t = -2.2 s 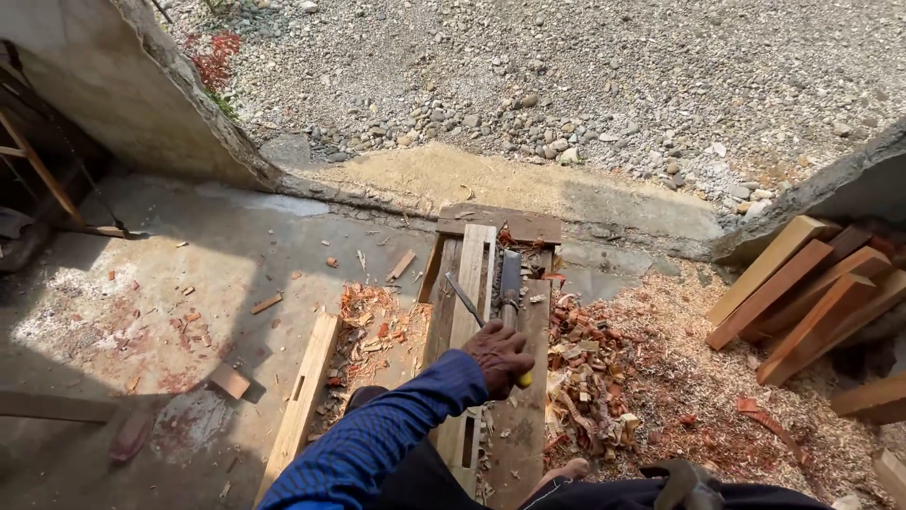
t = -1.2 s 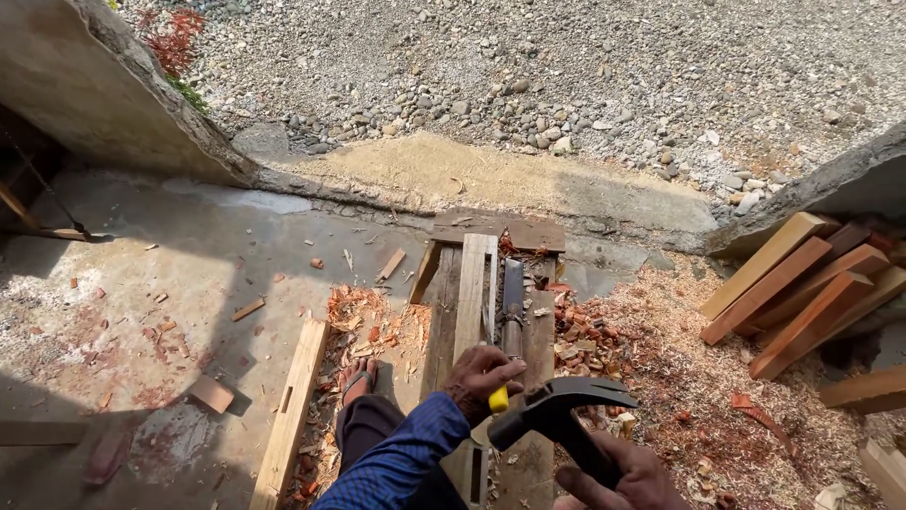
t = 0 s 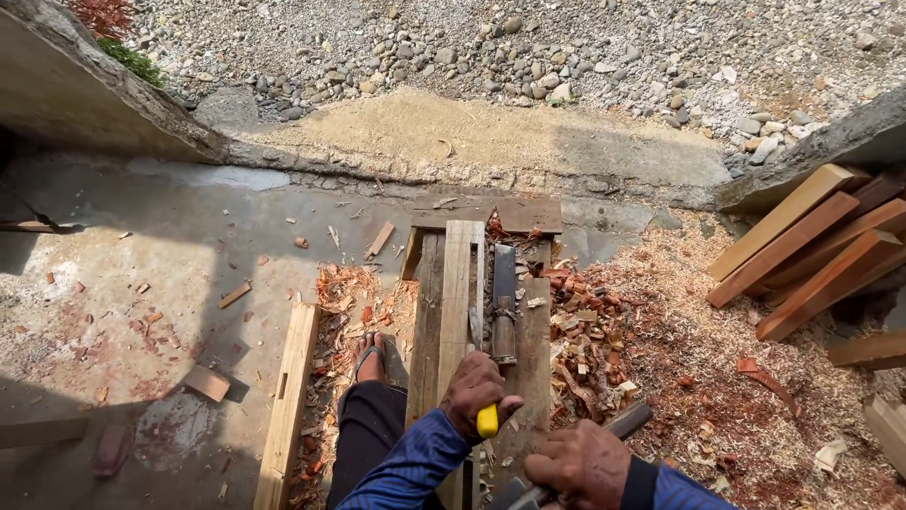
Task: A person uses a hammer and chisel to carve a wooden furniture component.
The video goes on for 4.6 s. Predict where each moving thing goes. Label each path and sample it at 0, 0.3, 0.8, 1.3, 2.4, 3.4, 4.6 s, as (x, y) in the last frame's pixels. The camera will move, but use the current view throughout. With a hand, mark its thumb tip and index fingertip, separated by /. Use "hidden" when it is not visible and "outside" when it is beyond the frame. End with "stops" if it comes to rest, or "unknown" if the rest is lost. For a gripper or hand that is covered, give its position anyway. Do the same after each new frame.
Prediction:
yellow-handled narrow chisel: (481, 371) (480, 374) (475, 351) (473, 357) (473, 352) (474, 340) (481, 305)
claw hammer: (566, 460) (550, 448) (540, 411) (536, 432) (527, 423) (546, 412) (533, 468)
left hand: (524, 402)/(497, 400) (522, 414)/(498, 405) (510, 406)/(496, 396) (510, 407)/(493, 396) (503, 389)/(489, 379) (497, 384)/(494, 369) (517, 322)/(499, 322)
right hand: (535, 504)/(552, 472) (525, 479)/(537, 443) (516, 453)/(539, 428) (511, 472)/(540, 446) (508, 459)/(541, 433) (511, 432)/(547, 414) (507, 503)/(503, 471)

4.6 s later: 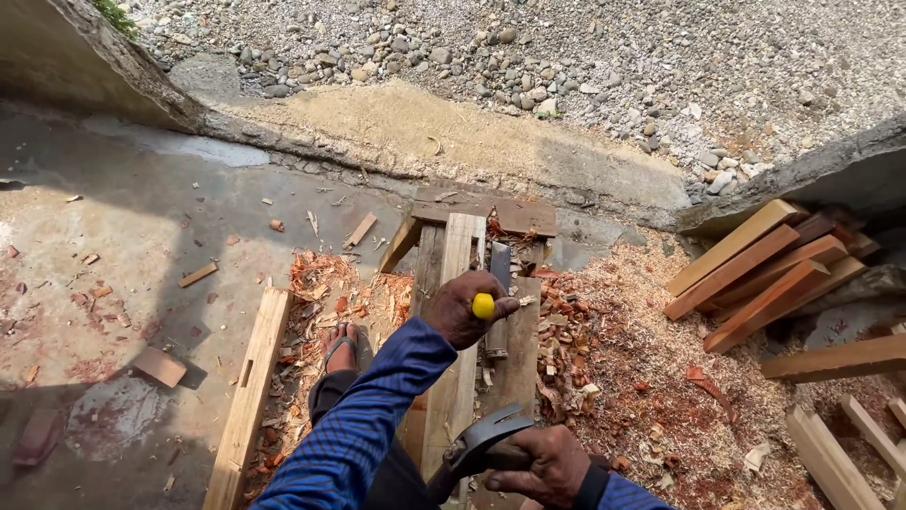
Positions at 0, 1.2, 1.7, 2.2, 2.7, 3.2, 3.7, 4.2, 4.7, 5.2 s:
yellow-handled narrow chisel: (481, 295) (484, 354) (484, 348) (473, 347) (472, 333) (473, 340) (478, 327) (474, 332) (474, 342) (471, 333)
claw hammer: (521, 453) (530, 458) (533, 458) (523, 449) (531, 401) (534, 422) (533, 428) (526, 394) (518, 454) (522, 391)
left hand: (515, 313)/(496, 313) (518, 384)/(498, 375) (516, 385)/(495, 374) (494, 378)/(483, 368) (495, 369)/(486, 360) (493, 373)/(486, 358) (505, 371)/(482, 353) (486, 376)/(476, 364) (494, 373)/(477, 358) (493, 367)/(477, 354)
right hand: (495, 486)/(491, 456) (506, 487)/(506, 454) (517, 507)/(534, 458) (500, 464)/(525, 430) (502, 428)/(528, 409) (509, 433)/(538, 414) (513, 455)/(531, 428) (496, 412)/(529, 393) (496, 459)/(523, 430) (495, 433)/(521, 411)

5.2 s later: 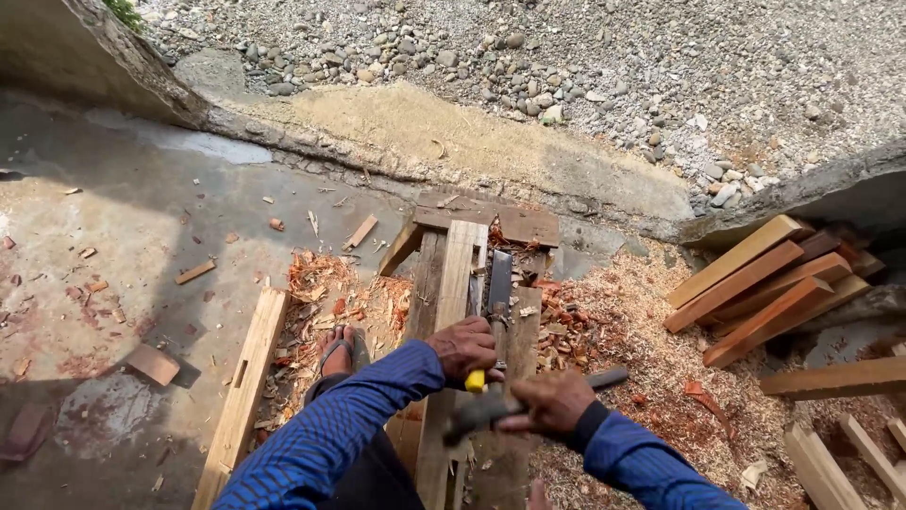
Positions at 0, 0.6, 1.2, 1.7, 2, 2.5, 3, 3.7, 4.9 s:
yellow-handled narrow chisel: (476, 340) (474, 331) (480, 291) (451, 222) (419, 253) (384, 268) (491, 424) (477, 450) (477, 450)
claw hammer: (527, 401) (524, 440) (549, 395) (799, 431) (802, 417) (772, 368) (762, 364) (796, 426) hidden
wide wooden-handled chisel: (498, 307) (498, 307) (498, 307) (498, 307) (498, 307) (498, 307) (498, 307) (498, 307) (483, 238)
left hand: (498, 375)/(482, 362) (500, 369)/(481, 353) (512, 311)/(492, 302) (478, 208)/(459, 209) (466, 255)/(478, 228) (425, 302)/(423, 289) (487, 478)/(488, 457) (498, 410)/(499, 404) (531, 196)/(480, 160)
right hand: (499, 443)/(525, 422) (503, 458)/(527, 422) (523, 407)/(552, 403) (814, 432)/(746, 457) (837, 411)/(760, 431) (807, 348)/(733, 367) (804, 346)/(732, 360) (838, 416)/(760, 418) unknown

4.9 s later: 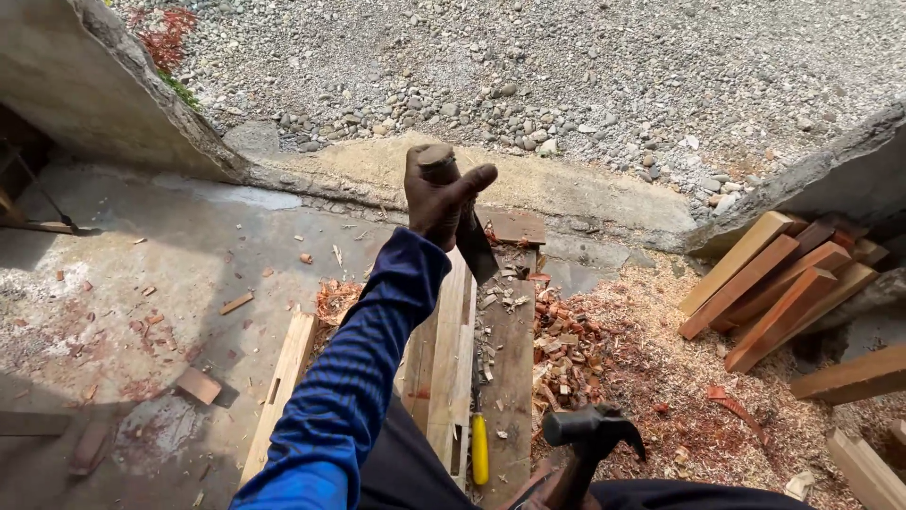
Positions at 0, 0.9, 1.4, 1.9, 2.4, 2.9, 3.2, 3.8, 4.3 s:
claw hammer: hidden (640, 408) (640, 338) (597, 303) (565, 230) (585, 191) (544, 198) (516, 262) (545, 264)
wide wooden-handled chisel: (456, 210) (487, 211) (486, 212) (495, 219) (498, 225) (483, 227) (475, 230) (476, 222) (488, 233)
left hand: (484, 168)/(447, 150) (520, 217)/(503, 206) (517, 220)/(501, 209) (523, 229)/(509, 213) (521, 234)/(514, 213) (509, 237)/(497, 221) (500, 236)/(489, 224) (494, 224)/(496, 205) (515, 244)/(506, 225)

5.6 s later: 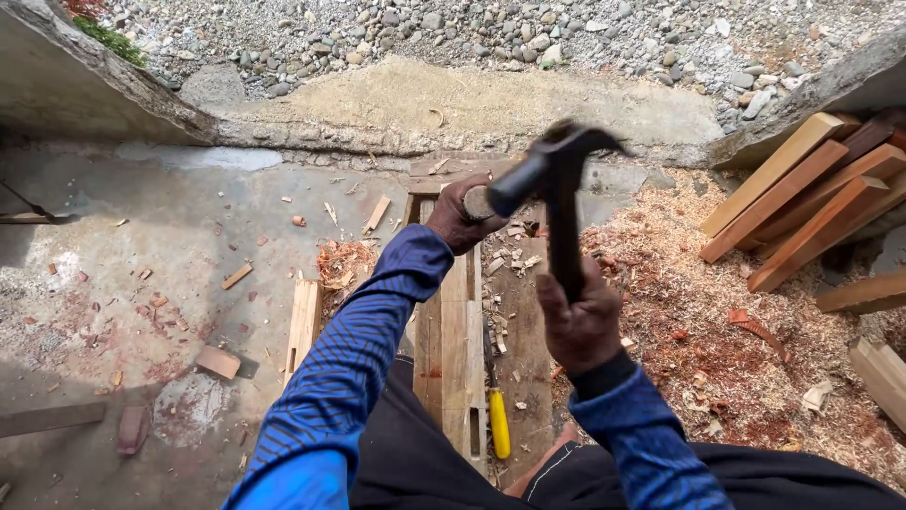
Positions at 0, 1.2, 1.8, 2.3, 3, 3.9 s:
claw hammer: (563, 234) (526, 262) (542, 260) (605, 244) (520, 280) (549, 260)
wide wooden-handled chisel: (477, 210) (478, 233) (483, 233) (499, 247) (476, 267) (489, 259)
left hand: (506, 222)/(499, 192) (505, 240)/(500, 194) (510, 240)/(498, 230) (520, 258)/(511, 240) (499, 273)/(492, 254) (513, 266)/(502, 251)
right hand: (535, 276)/(548, 280) (520, 292)/(540, 304) (528, 306)/(538, 314) (576, 298)/(574, 303) (513, 317)/(531, 328) (538, 303)/(543, 311)

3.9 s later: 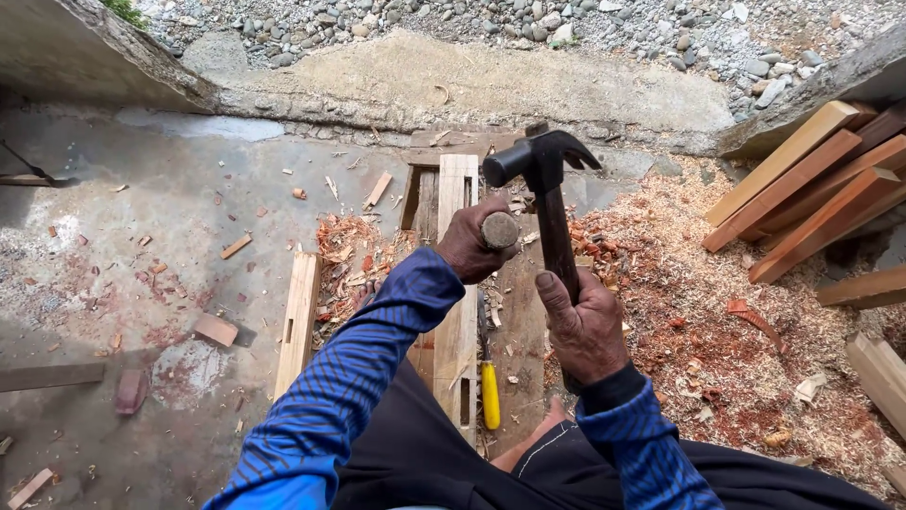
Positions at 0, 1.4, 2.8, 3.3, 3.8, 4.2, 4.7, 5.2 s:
claw hammer: (555, 238) (546, 258) (562, 244) (600, 267) (593, 264) (594, 259) (564, 195) (506, 158)
wide wooden-handled chisel: (494, 237) (485, 234) (478, 231) (444, 134) (434, 131) (448, 138) (441, 149) (447, 159)
left hand: (518, 245)/(508, 229) (510, 246)/(501, 228) (503, 245)/(505, 214) (475, 124)/(434, 74) (470, 112)/(454, 97) (484, 125)/(466, 129) (473, 133)/(459, 133) (475, 143)/(466, 131)
right hand: (542, 279)/(546, 290) (533, 294)/(542, 310) (541, 296)/(547, 308) (585, 298)/(579, 322) (556, 300)/(573, 296) (562, 291)/(571, 295) (551, 232)/(561, 240) (503, 193)/(541, 199)

